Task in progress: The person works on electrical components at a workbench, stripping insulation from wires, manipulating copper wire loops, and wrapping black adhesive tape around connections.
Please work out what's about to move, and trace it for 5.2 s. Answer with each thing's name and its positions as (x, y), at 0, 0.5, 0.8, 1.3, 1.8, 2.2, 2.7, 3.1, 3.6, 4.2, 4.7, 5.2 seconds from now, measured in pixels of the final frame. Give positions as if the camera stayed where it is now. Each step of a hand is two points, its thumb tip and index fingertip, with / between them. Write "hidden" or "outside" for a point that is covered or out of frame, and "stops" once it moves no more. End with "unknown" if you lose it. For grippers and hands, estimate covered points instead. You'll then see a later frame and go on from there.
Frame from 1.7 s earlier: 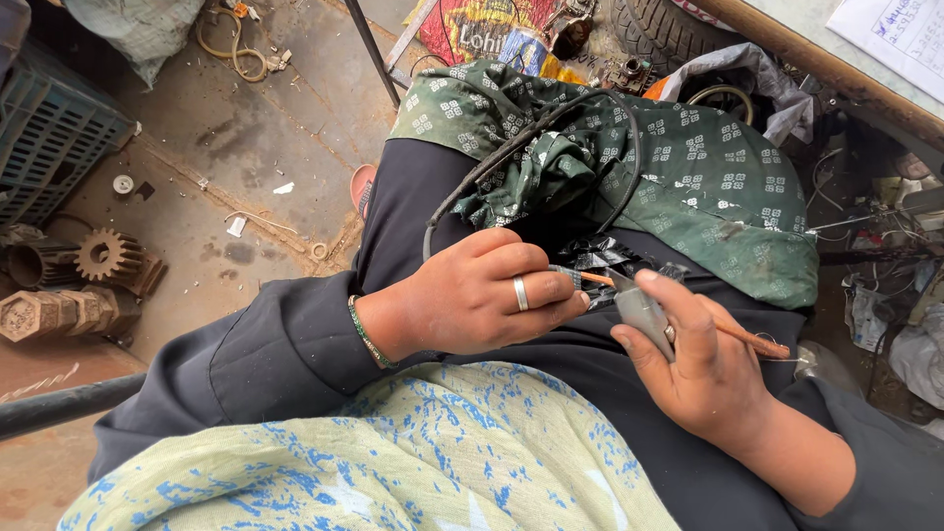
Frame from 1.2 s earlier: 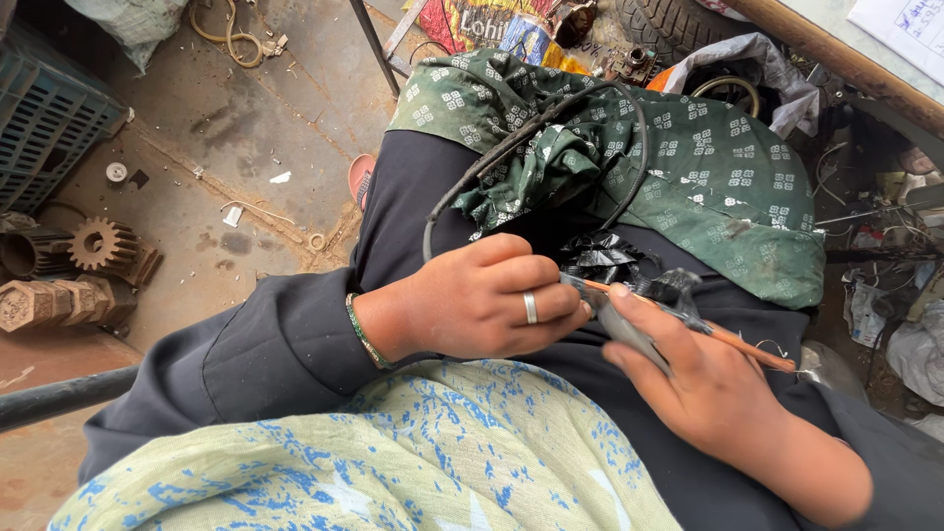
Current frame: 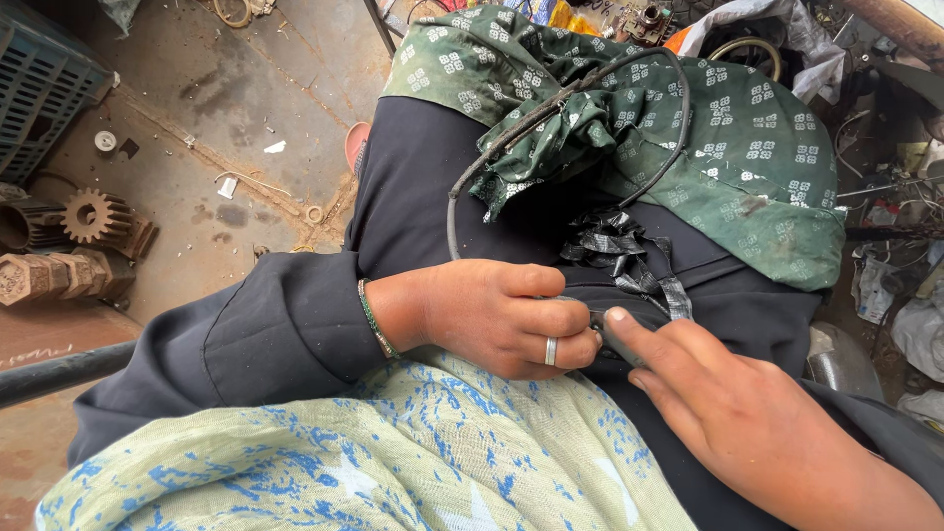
grey utility knife: (622, 344) (612, 340) (629, 336) (676, 296) (672, 312) (667, 329) (664, 319) (605, 343) outside outside outside outside
black cable with bare copper end: (490, 153) (486, 150) (494, 151) (474, 170) (428, 155) (460, 152) (481, 152) (480, 154) (494, 134) (491, 136) (497, 126) (529, 110)
left hand: (552, 350)/(572, 338) (561, 342)/(582, 332) (552, 327)/(582, 318) (574, 296)/(602, 282) (594, 171)/(603, 157) (625, 181)/(627, 161) (638, 202)/(638, 180) (669, 200)/(663, 171) (632, 179)/(644, 85) (570, 222)/(610, 201) (579, 210)/(619, 176) (563, 186)/(625, 140)
right hand: (641, 402)/(620, 309) (632, 390)/(596, 311) (631, 397)/(597, 312) (644, 337)/(635, 265) unknown

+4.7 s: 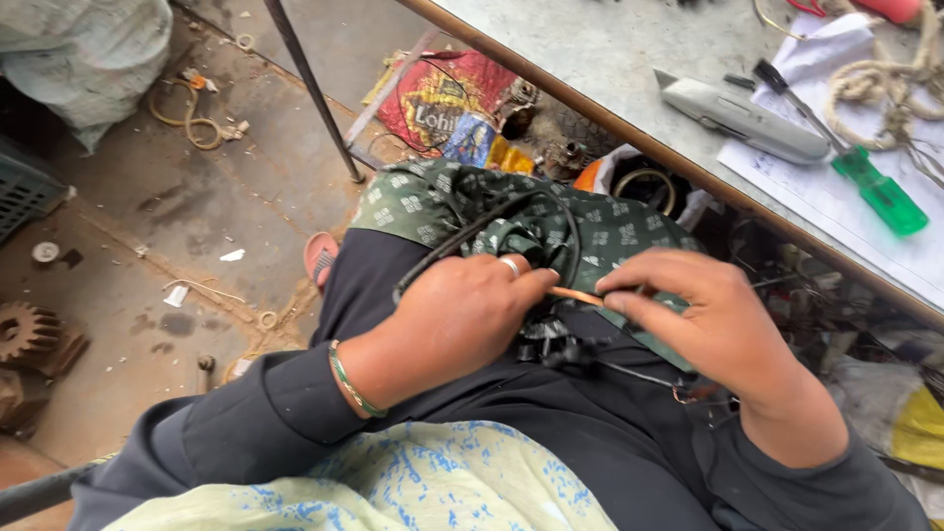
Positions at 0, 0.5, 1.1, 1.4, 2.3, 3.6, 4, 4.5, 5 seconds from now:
black cable with bare copper end: (450, 245) (474, 232) (495, 218) (503, 218) (556, 260) (539, 250) (549, 281) (558, 298) (471, 237)
bunch of black tape scraps: (556, 347) (556, 347) (556, 347) (556, 347) (556, 347) (520, 360) (780, 226) (669, 234) (669, 234)
left hand: (520, 307)/(548, 278) (506, 288)/(548, 252) (502, 285)/(546, 257) (504, 282)/(530, 257) (518, 286)/(582, 258) (509, 258)/(508, 240) (521, 287)/(523, 268) (529, 313)/(534, 292) (509, 351)/(505, 342)
right hand: (616, 309)/(606, 289) (633, 317)/(632, 272) (609, 300)/(610, 279) (610, 324)/(591, 296) (637, 293)/(632, 272) (564, 416)/(531, 398) (773, 294)/(765, 250) (641, 320)/(636, 281) (580, 408)/(565, 372)

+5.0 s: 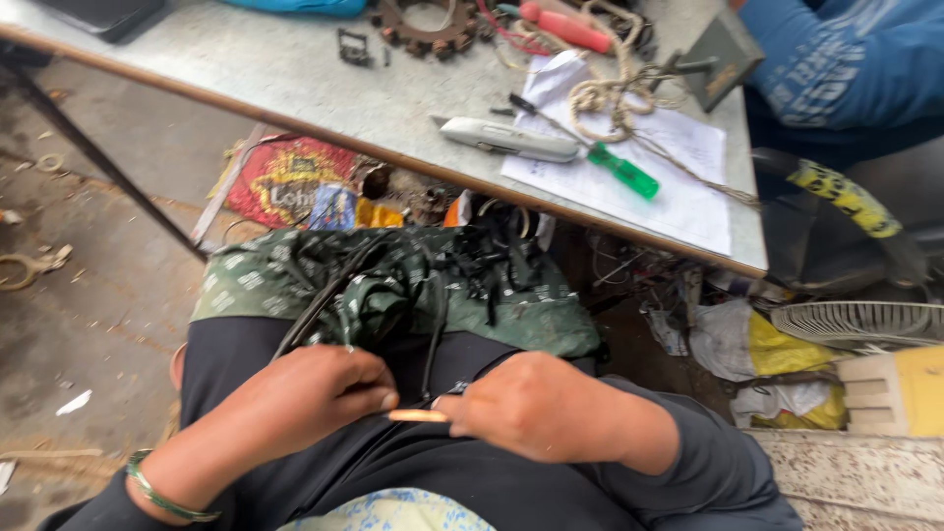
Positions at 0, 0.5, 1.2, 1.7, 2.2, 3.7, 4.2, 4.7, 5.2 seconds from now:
black cable with bare copper end: (325, 299) (341, 294) (275, 346) (269, 348) (277, 324) (286, 340) (285, 346) (300, 326) (306, 321)
left hand: (391, 399)/(389, 390) (427, 430)/(434, 403) (408, 378)/(431, 372) (412, 368)/(417, 344) (398, 342)/(406, 333) (389, 413)/(415, 365) (405, 399)/(397, 386) (405, 379)/(395, 382) (406, 390)/(417, 342)
right hand: (462, 435)/(442, 405) (488, 334)/(477, 314) (477, 364)/(458, 355) (477, 359)/(459, 353) (482, 357)/(460, 314) (455, 376)/(441, 355) (452, 393)/(434, 374) (446, 402)/(423, 374) (458, 368)/(433, 339)

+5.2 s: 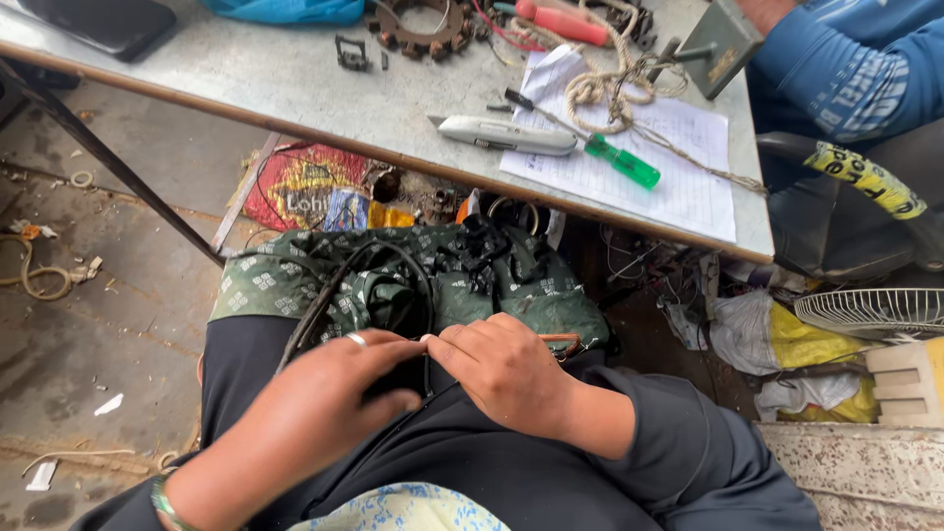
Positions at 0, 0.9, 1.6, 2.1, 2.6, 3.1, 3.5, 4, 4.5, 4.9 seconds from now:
black cable with bare copper end: (305, 324) (333, 302) (304, 333) (304, 331) (307, 331) (315, 328) (316, 325) (306, 329) (314, 325) (314, 321)
left hand: (404, 388)/(414, 341) (416, 370)/(434, 323) (410, 384)/(418, 348) (386, 375)/(408, 339) (404, 375)/(413, 354) (419, 379)/(419, 362) (422, 368)/(421, 347) (395, 374)/(416, 337) (402, 371)/(418, 354) (407, 365)/(419, 334)
right hand: (454, 365)/(428, 338) (443, 360)/(435, 363) (446, 339)/(444, 330) (442, 370)/(425, 357) (428, 369)/(425, 373) (456, 383)/(444, 376) (461, 353)/(451, 340) (451, 348)/(450, 318) (425, 371)/(425, 375) (448, 390)/(438, 385)

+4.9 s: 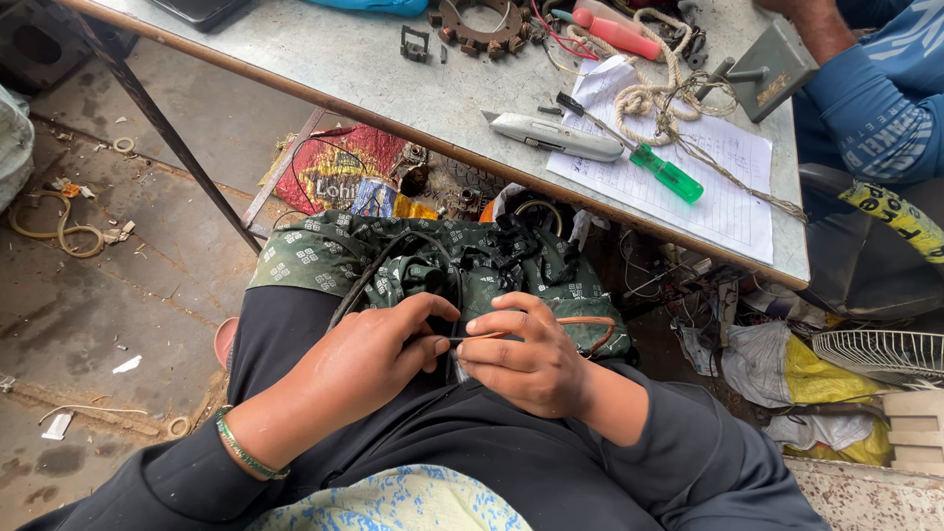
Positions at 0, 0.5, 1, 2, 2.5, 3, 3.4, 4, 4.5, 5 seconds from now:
black cable with bare copper end: (354, 292) (355, 292) (348, 291) (366, 281) (372, 272) (352, 288) (360, 287) (369, 278) (368, 280) (348, 294)
left hand: (440, 345)/(452, 317) (452, 354)/(455, 327) (430, 340)/(442, 315) (440, 341)/(455, 312) (448, 338)/(450, 318) (429, 341)/(446, 311) (426, 338)/(430, 333) (439, 336)/(452, 312) (450, 351)/(453, 330) (434, 348)/(445, 322)
right hand: (476, 375)/(467, 369) (508, 325)/(495, 315) (491, 324)/(478, 302) (468, 363)/(460, 358) (493, 351)/(480, 341) (502, 307)/(493, 281) (452, 346)/(438, 347) (468, 374)/(458, 365) (501, 351)/(486, 342) (514, 309)/(504, 277)

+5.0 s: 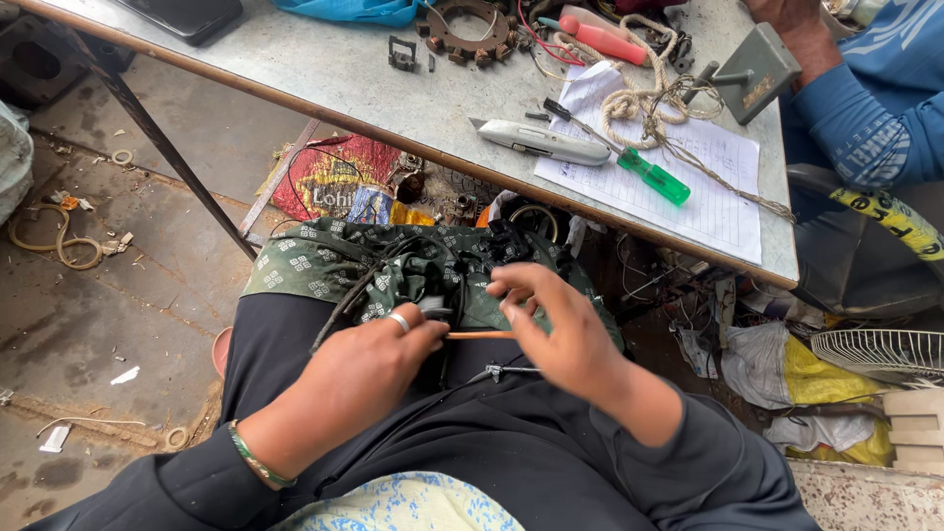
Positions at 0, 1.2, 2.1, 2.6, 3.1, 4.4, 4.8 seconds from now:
black cable with bare copper end: (342, 305) (460, 329) (349, 302) (352, 290) (353, 292) (338, 306) (349, 298)
left hand: (428, 356)/(439, 330) (424, 340)/(446, 311) (438, 386)/(469, 349) (412, 333)/(414, 321) (424, 345)/(432, 337) (432, 343)/(450, 316) (433, 330)/(445, 302)
right hand: (506, 315)/(494, 283) (462, 359)/(457, 351) (500, 313)/(483, 285) (453, 368)/(431, 357) (437, 358)/(432, 364) (485, 300)/(474, 278) (453, 338)/(444, 315)

